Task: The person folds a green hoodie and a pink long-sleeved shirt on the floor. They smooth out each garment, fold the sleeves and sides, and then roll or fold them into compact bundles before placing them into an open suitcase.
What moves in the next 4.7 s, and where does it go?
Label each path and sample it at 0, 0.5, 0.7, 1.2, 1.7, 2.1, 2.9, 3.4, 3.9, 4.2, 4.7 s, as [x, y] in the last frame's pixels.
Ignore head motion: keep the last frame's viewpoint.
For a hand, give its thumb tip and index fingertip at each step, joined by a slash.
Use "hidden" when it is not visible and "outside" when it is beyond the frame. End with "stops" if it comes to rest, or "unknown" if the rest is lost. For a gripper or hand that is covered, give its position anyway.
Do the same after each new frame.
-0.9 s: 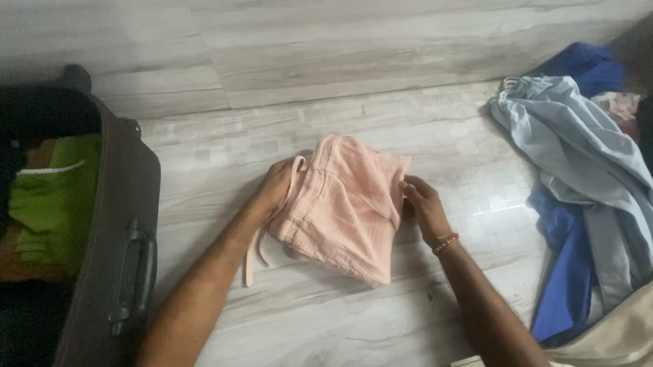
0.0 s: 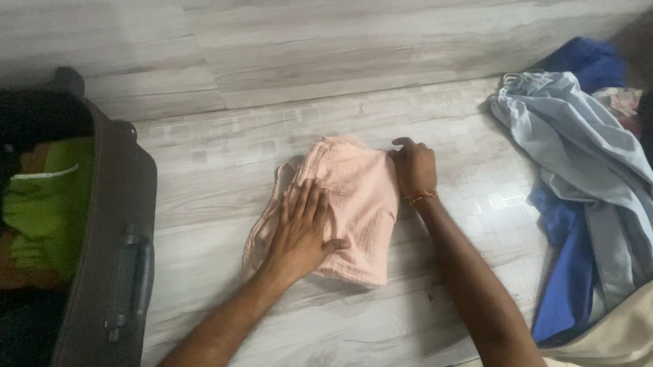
peach pink drawstring garment: [347, 211] [340, 209] [339, 210] [339, 219] [330, 228] [355, 242] [402, 266] [357, 214] [387, 247] [373, 260] [350, 218]
left hand: [348, 243]/[323, 190] [340, 139]/[332, 131] [334, 139]/[317, 127] [335, 235]/[322, 199] [308, 264]/[260, 226] [319, 256]/[262, 210] [321, 251]/[317, 224] [311, 193]/[303, 181] [320, 264]/[306, 198] [308, 221]/[294, 178] [291, 179]/[263, 159]
right hand: [394, 150]/[395, 145] [362, 179]/[376, 154] [357, 185]/[374, 156] [342, 210]/[346, 176] [330, 198]/[330, 153] [379, 207]/[373, 190] [431, 206]/[428, 184] [390, 185]/[392, 176] [447, 243]/[441, 194] [425, 212]/[423, 183] [394, 167]/[410, 151]

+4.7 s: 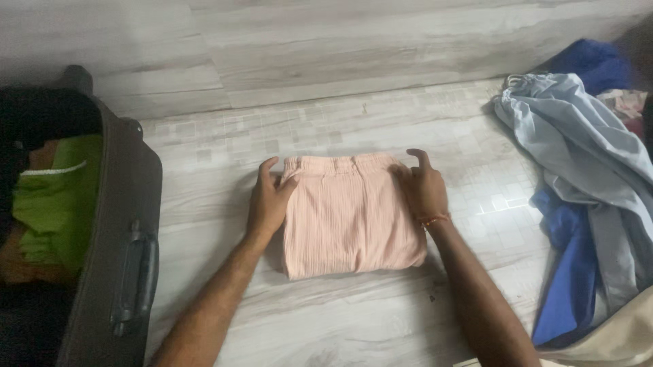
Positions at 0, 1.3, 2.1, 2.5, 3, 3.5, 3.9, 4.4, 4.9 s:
peach pink drawstring garment: [353, 215] [346, 216] [322, 203] outside outside outside outside outside outside
left hand: [295, 175]/[268, 154] [307, 208]/[275, 179] [260, 183]/[264, 175] outside outside outside outside outside outside
right hand: [398, 165]/[415, 149] [372, 193]/[402, 162] [373, 173]/[369, 157] [147, 81]/[124, 43] outside outside [43, 336]/outside [91, 309]/outside [39, 226]/outside

